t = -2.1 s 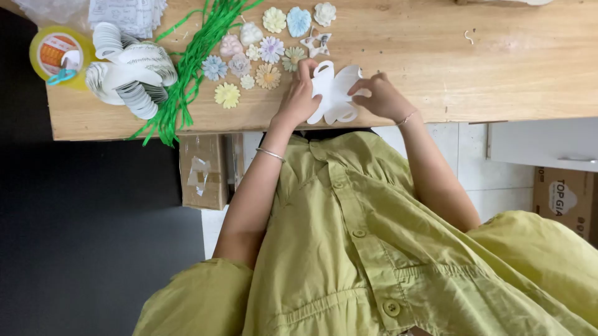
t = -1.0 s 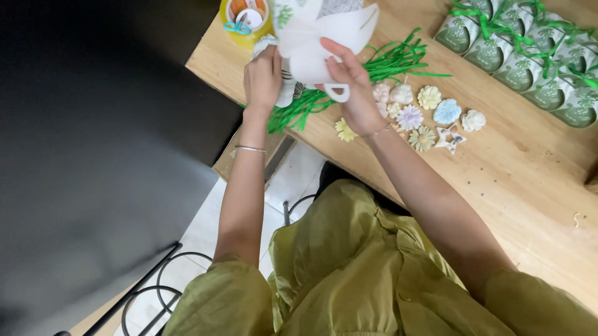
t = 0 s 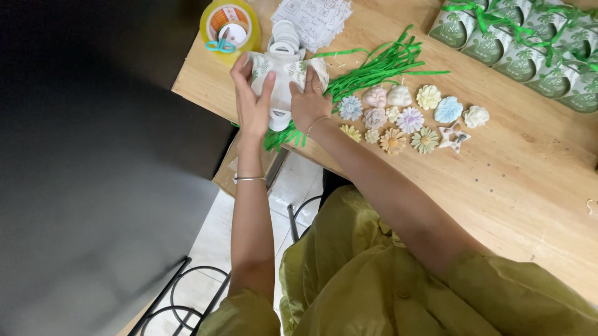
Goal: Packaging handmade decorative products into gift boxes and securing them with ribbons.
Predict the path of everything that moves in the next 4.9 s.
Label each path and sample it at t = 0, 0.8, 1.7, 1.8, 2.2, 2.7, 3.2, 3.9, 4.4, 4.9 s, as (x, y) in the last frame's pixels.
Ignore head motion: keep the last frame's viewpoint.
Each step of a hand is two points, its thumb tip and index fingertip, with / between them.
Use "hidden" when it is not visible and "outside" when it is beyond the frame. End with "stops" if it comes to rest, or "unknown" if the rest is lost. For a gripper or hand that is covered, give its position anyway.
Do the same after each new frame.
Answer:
white unfolded gift box blank: (282, 82) (301, 66) stops
green and white leaf-print gift box: (583, 92) (583, 92) (581, 122) (559, 138) (447, 177) (441, 177) (451, 178) (462, 188) (459, 187) (457, 186)
green ribbon: hidden outside outside outside (508, 190) (503, 200) (493, 185) (507, 184) (503, 182) (490, 178)
left hand: (272, 79)/(250, 55) (327, 105)/(314, 87) (486, 181)/(493, 178) (490, 180)/(495, 174) (475, 182)/(473, 174) (479, 183)/(471, 178) (453, 205)/(492, 168) (476, 196)/(466, 170) (464, 191)/(461, 169) (463, 190)/(463, 166)
right hand: (293, 102)/(291, 83) (503, 140)/(496, 131) outside outside (479, 188)/(482, 182) (472, 187)/(471, 178) (483, 180)/(488, 173) (497, 190)/(507, 186) (477, 190)/(482, 191) (480, 180)/(488, 180)

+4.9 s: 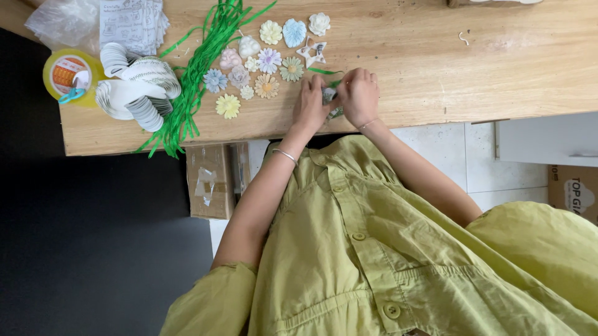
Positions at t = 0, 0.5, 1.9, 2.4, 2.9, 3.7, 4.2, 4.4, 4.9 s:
green and white leaf-print gift box: (332, 100) (330, 106) (330, 106) (327, 87) (317, 99) stops
green ribbon: (331, 77) (338, 53) hidden hidden hidden hidden hidden hidden hidden
left hand: (338, 100)/(323, 80) (285, 71)/(297, 28) (179, 144)/(158, 147) (328, 106)/(327, 66) (327, 111)/(325, 70) (323, 88)/(320, 84) (323, 92)/(318, 88) stops
right hand: (343, 82)/(349, 79) (348, 22)/(346, 26) (270, 37)/(270, 29) (320, 99)/(325, 72) (325, 92)/(327, 82) (337, 88)/(335, 83) (333, 92)/(333, 97) stops

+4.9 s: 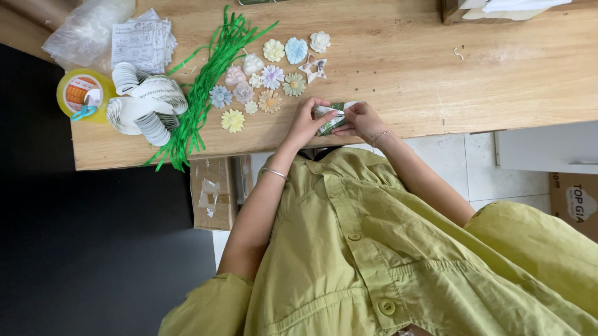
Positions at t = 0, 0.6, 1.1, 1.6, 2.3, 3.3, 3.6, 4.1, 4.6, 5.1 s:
green and white leaf-print gift box: (332, 118) (328, 115) (326, 112) (328, 105) (330, 115) stops
clear plastic bag with printed leaflet: hidden hidden (330, 113) (320, 115) (334, 93) (315, 86) (321, 90) (319, 88) (329, 66) (338, 62)
yellow daisy-shaped candle: hidden hidden (331, 113) (326, 115) (331, 89) hidden hidden hidden (314, 71) (328, 68)
left hand: (335, 114)/(327, 106) (338, 125)/(326, 105) (301, 121)/(310, 114) (323, 134)/(318, 97) (339, 102)/(329, 98) (316, 77)/(322, 73) (315, 88)/(317, 80) (298, 71)/(320, 81) (306, 69)/(301, 55) (317, 62)/(314, 44)
right hand: (345, 109)/(344, 112) (343, 108)/(339, 111) (337, 116)/(346, 93) (331, 131)/(328, 96) (342, 94)/(343, 79) (325, 88)/(332, 75) (354, 65)/(353, 66) (334, 85)/(328, 80) (365, 68)/(368, 61) (354, 77)/(347, 68)

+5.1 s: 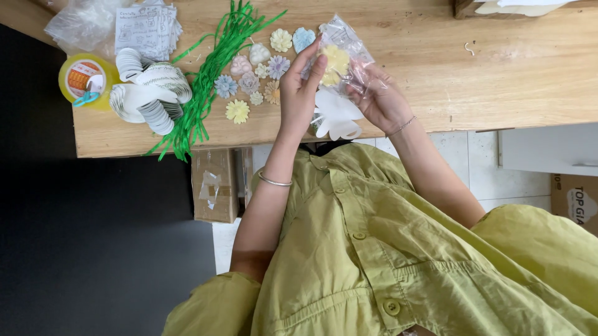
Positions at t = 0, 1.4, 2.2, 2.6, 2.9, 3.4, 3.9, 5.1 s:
clear plastic bag with printed leaflet: (344, 58) (319, 132) (314, 141) (314, 132) (311, 135) (306, 140) (312, 141) (324, 138)
yellow daisy-shaped candle: (334, 64) (337, 77) (337, 71) (329, 66) (330, 59) (330, 61) (343, 58) (334, 72)
left hand: (323, 58)/(320, 39) (335, 76)/(329, 74) (348, 94)/(324, 49) (330, 70)/(319, 58) (310, 61)/(323, 64) (306, 60)/(330, 75) (320, 60)/(334, 61) (355, 90)/(335, 42)
right hand: (360, 74)/(353, 64) (355, 69)/(349, 72) (364, 66)/(343, 66) (361, 63)/(340, 53) (358, 67)/(341, 50) (355, 70)/(345, 46) (354, 64)/(357, 41) (367, 72)/(360, 58)

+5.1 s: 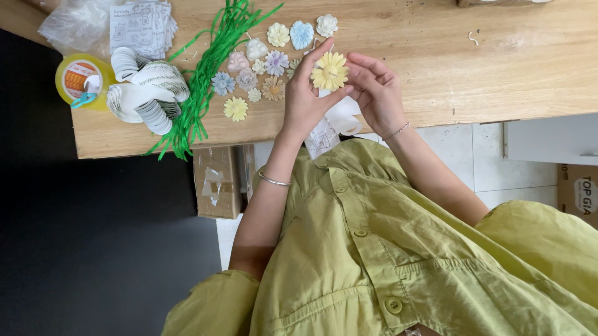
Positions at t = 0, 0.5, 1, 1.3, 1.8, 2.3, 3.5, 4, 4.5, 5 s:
green and white leaf-print gift box: (344, 114) (344, 114) (344, 114) (344, 114) (344, 114) (344, 114) (344, 114) (344, 114) (344, 114) (332, 104)
clear plastic bag with printed leaflet: (320, 138) (305, 172) (300, 185) (293, 175) (287, 142) (247, 107) (120, 26) (131, 24) (143, 23) (139, 33)
yellow daisy-shaped candle: (330, 71) (363, 53) (360, 51) (348, 36) stops
left hand: (350, 89)/(329, 41) (333, 130)/(318, 117) (316, 167)/(310, 158) (304, 157)/(301, 149) (274, 102)/(261, 99) (242, 107)/(241, 104) (97, 8)/outside (184, 25)/(141, 18) (154, 22)/(135, 12) (308, 93)/(296, 75)
right hand: (362, 70)/(356, 56) (377, 51)/(378, 47) (375, 48)/(374, 47) (380, 58)/(378, 49) (281, 114)/(280, 114) (293, 82)/(305, 59) (301, 79)/(298, 80) (318, 68)/(315, 68) (378, 72)/(376, 72) (367, 77)/(368, 67)

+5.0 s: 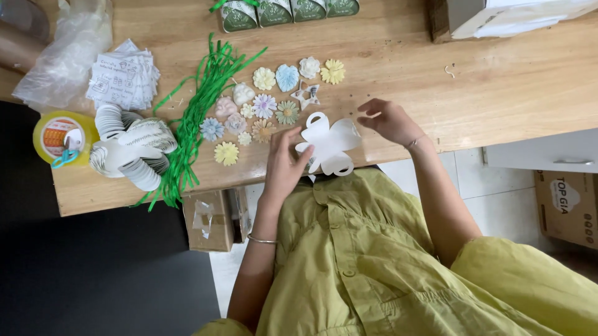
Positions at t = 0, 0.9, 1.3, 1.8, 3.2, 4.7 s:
green and white leaf-print gift box: (328, 144) (226, 162) (162, 98) (102, 159) (138, 146) (138, 146)
green and white leaf-print gift box: (342, 7) (342, 7) (342, 7) (342, 7) (342, 7) (318, 128)
green ribbon: outside outside outside outside outside (325, 128)
left hand: (308, 143)/(295, 126) (182, 194)/(164, 180) (95, 178)/(112, 171) (168, 166)/(158, 162) (291, 158)/(290, 156) (324, 146)/(313, 114)
right hand: (361, 119)/(361, 109) (245, 216)/(201, 186) (146, 167)/(118, 164) (131, 200)/(110, 201) (362, 1)/outside (341, 111)/(337, 108)

